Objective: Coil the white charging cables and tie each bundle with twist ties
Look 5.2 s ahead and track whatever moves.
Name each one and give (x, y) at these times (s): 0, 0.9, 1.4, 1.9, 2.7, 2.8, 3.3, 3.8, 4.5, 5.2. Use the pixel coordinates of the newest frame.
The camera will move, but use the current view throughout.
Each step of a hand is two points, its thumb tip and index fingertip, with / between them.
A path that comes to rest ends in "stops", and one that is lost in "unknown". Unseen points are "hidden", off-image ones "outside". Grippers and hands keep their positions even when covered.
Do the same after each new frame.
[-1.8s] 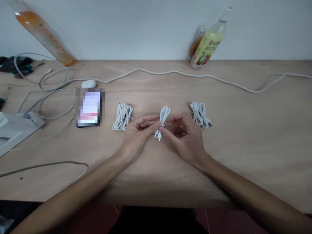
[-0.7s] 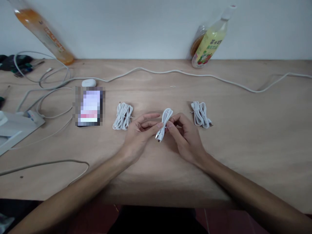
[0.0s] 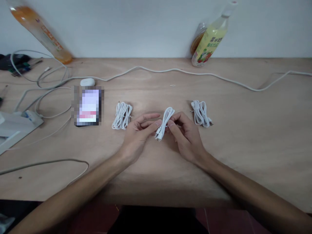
coiled white charging cable: (165, 122) (168, 121) (169, 123) (167, 122) (165, 128) (166, 129) (164, 126) (160, 123) stops
white twist tie: (165, 125) hidden hidden hidden (170, 132) (170, 132) (169, 128) (165, 124) stops
left hand: (164, 120)/(161, 115) (173, 134)/(164, 117) (172, 132)/(165, 118) (172, 131)/(166, 119) (174, 137)/(168, 122) (175, 138)/(169, 123) (169, 131)/(165, 118) (165, 125)/(159, 116) (168, 127)/(158, 118) (168, 127)/(160, 118)
right hand: (166, 121)/(168, 127) (168, 122)/(168, 124) (170, 124)/(171, 125) (169, 124)/(171, 127) (164, 128)/(171, 131) (165, 129)/(171, 131) (167, 124)/(172, 127) (166, 125)/(172, 132) (168, 125)/(165, 128) (168, 122)/(169, 126)

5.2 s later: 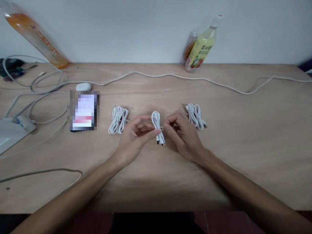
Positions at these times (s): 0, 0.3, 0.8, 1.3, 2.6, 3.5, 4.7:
left hand: (164, 131)/(156, 122) (164, 131)/(155, 122) (162, 132)/(156, 124) (164, 134)/(158, 126) (162, 132)/(158, 124) (164, 134)/(159, 125) (167, 139)/(159, 120)

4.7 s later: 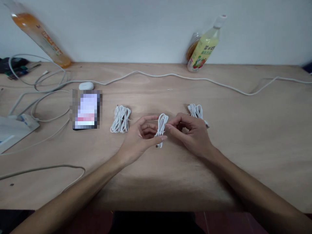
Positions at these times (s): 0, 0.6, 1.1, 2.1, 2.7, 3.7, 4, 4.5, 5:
coiled white charging cable: (161, 129) (159, 129) (149, 117) (148, 122) (143, 119) (152, 127) (151, 126) (151, 127) (153, 128)
white twist tie: hidden hidden (160, 127) (160, 127) (157, 125) (165, 140) (163, 140) (159, 140) (159, 140)
left hand: (169, 138)/(161, 119) (161, 130)/(164, 123) (160, 121)/(158, 122) (161, 125)/(150, 138) (163, 121)/(154, 131) (170, 131)/(158, 140) (165, 129)/(161, 134) (164, 130)/(163, 133) (162, 130)/(164, 129)
right hand: (166, 125)/(169, 131) (166, 125)/(168, 131) (166, 124)/(168, 130) (162, 128)/(165, 132) (164, 131)/(160, 136) (164, 126)/(165, 128) (166, 126)/(166, 130) stops

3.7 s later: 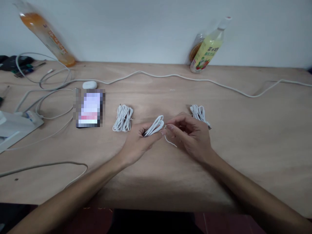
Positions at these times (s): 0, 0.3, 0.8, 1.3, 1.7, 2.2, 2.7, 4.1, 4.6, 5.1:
white twist tie: (167, 140) (166, 140) (162, 140) (161, 140) (159, 140) (159, 139) (159, 137) (164, 138) stops
left hand: (173, 131)/(160, 139) (167, 129)/(163, 134) (166, 130)/(165, 132) (165, 130)/(167, 129) (164, 130)/(167, 129) (164, 130)/(167, 129) (170, 127)/(165, 133) (167, 127)/(161, 135) (168, 129)/(162, 136) (167, 129)/(164, 135)

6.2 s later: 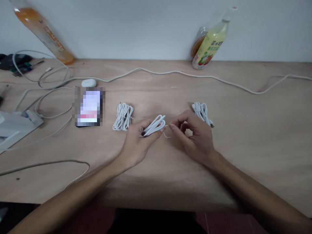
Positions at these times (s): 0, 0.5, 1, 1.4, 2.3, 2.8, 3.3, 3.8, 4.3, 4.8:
white twist tie: (165, 133) (165, 133) (165, 133) (165, 133) (165, 132) (166, 137) (166, 138) (166, 143) (166, 132) (164, 126)
left hand: (167, 128)/(163, 133) (167, 127)/(162, 133) (168, 127)/(164, 130) (168, 129)/(167, 129) (173, 129)/(163, 136) (173, 133)/(163, 138) (175, 132)/(162, 140) (173, 135)/(164, 140) (174, 136)/(167, 136) (173, 130)/(165, 133)
right hand: (170, 124)/(171, 129) (170, 125)/(170, 130) (169, 125)/(168, 129) (169, 125)/(170, 129) (169, 124)/(169, 126) (166, 126)/(166, 129) (166, 127)/(167, 130) (165, 129)/(168, 134) (168, 124)/(171, 129) (166, 124)/(171, 127)

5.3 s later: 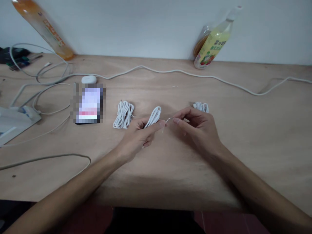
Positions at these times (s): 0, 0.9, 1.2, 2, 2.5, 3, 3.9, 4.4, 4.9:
coiled white charging cable: (154, 118) (158, 120) (163, 125) (169, 123) (171, 125) (169, 133) (167, 133) (163, 129) (166, 128)
white twist tie: (168, 120) (180, 117) (180, 114) stops
left hand: (171, 122)/(164, 130) (154, 108)/(169, 113) (166, 115)/(174, 121) (161, 110)/(169, 128) (174, 123)/(166, 137) (178, 129)/(171, 136) (169, 122)/(169, 116) (166, 115)/(164, 116) (166, 116)/(165, 117)
right hand: (171, 119)/(174, 122) (174, 121)/(169, 117) (165, 128)/(161, 127) (172, 127)/(165, 124) (172, 122)/(164, 134) (170, 125)/(166, 137) (168, 125)/(169, 125) (170, 122)/(164, 127) (168, 125)/(164, 127)

